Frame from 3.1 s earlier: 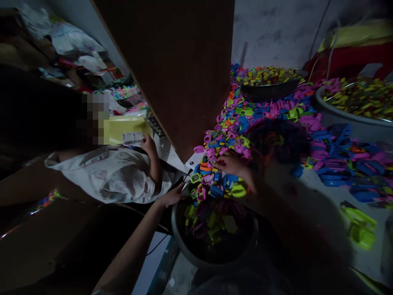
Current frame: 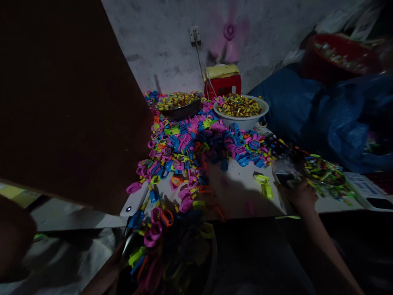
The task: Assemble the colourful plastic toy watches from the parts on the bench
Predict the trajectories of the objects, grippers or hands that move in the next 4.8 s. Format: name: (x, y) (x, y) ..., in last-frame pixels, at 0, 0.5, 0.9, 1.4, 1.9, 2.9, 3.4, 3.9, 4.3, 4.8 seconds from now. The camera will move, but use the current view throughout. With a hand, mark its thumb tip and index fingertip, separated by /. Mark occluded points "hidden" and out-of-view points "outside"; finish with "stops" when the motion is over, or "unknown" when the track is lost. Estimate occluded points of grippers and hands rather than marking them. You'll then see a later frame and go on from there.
round steel bowl: (169, 266) (169, 275) (174, 280) (174, 282) (174, 287) (168, 292) (161, 277) (163, 277) (171, 291) (173, 289)
heap of colourful toy watches: (167, 244) (167, 247) (171, 251) (163, 263) (163, 264) (155, 276) (149, 271) (150, 268) (161, 270) (160, 274)
left hand: (139, 246)/(138, 236) (135, 255)/(134, 238) (135, 260)/(136, 239) (134, 263)/(136, 239) (127, 274)/(132, 245) (119, 294)/(123, 265) (117, 290)/(121, 261) (116, 291)/(123, 259) (120, 287)/(124, 259) (121, 287)/(125, 258)
right hand: (277, 182)/(304, 179) (270, 183)/(287, 170) unknown

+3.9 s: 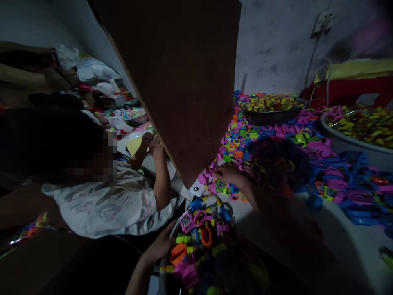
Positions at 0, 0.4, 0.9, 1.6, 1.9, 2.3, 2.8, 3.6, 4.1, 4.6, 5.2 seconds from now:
round steel bowl: (212, 262) (216, 282) (217, 281) (216, 283) (217, 281) (217, 284) (213, 283) (204, 287) (201, 289) (203, 292) (202, 288)
heap of colourful toy watches: (203, 244) (210, 253) (212, 259) (209, 260) (211, 261) (208, 257) (205, 256) (198, 264) stops
left hand: (180, 241)/(185, 220) (182, 240)/(185, 220) (182, 241)/(185, 219) (182, 240)/(186, 220) (184, 241)/(187, 219) (182, 241)/(186, 219) (180, 242)/(185, 219) (174, 246)/(177, 224) (170, 250)/(174, 226) stops
right hand: (211, 176)/(216, 176) (229, 173)/(230, 170) (224, 208)/(226, 203) (215, 258)/(211, 245) (205, 289)/(197, 266) (203, 194)/(207, 187) (208, 218)/(210, 217) (210, 237)/(207, 226) (215, 230)/(211, 221) (217, 207)/(210, 205) (209, 204)/(202, 207)

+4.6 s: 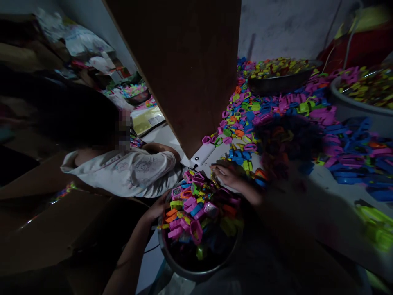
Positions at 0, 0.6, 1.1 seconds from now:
right hand: (212, 170)/(207, 170) (206, 168)/(199, 171) (203, 184)/(202, 188)

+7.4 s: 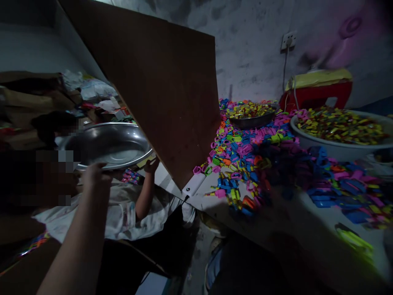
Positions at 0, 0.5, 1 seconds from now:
right hand: (261, 202)/(262, 190) (254, 196)/(253, 191) (249, 199)/(251, 187)

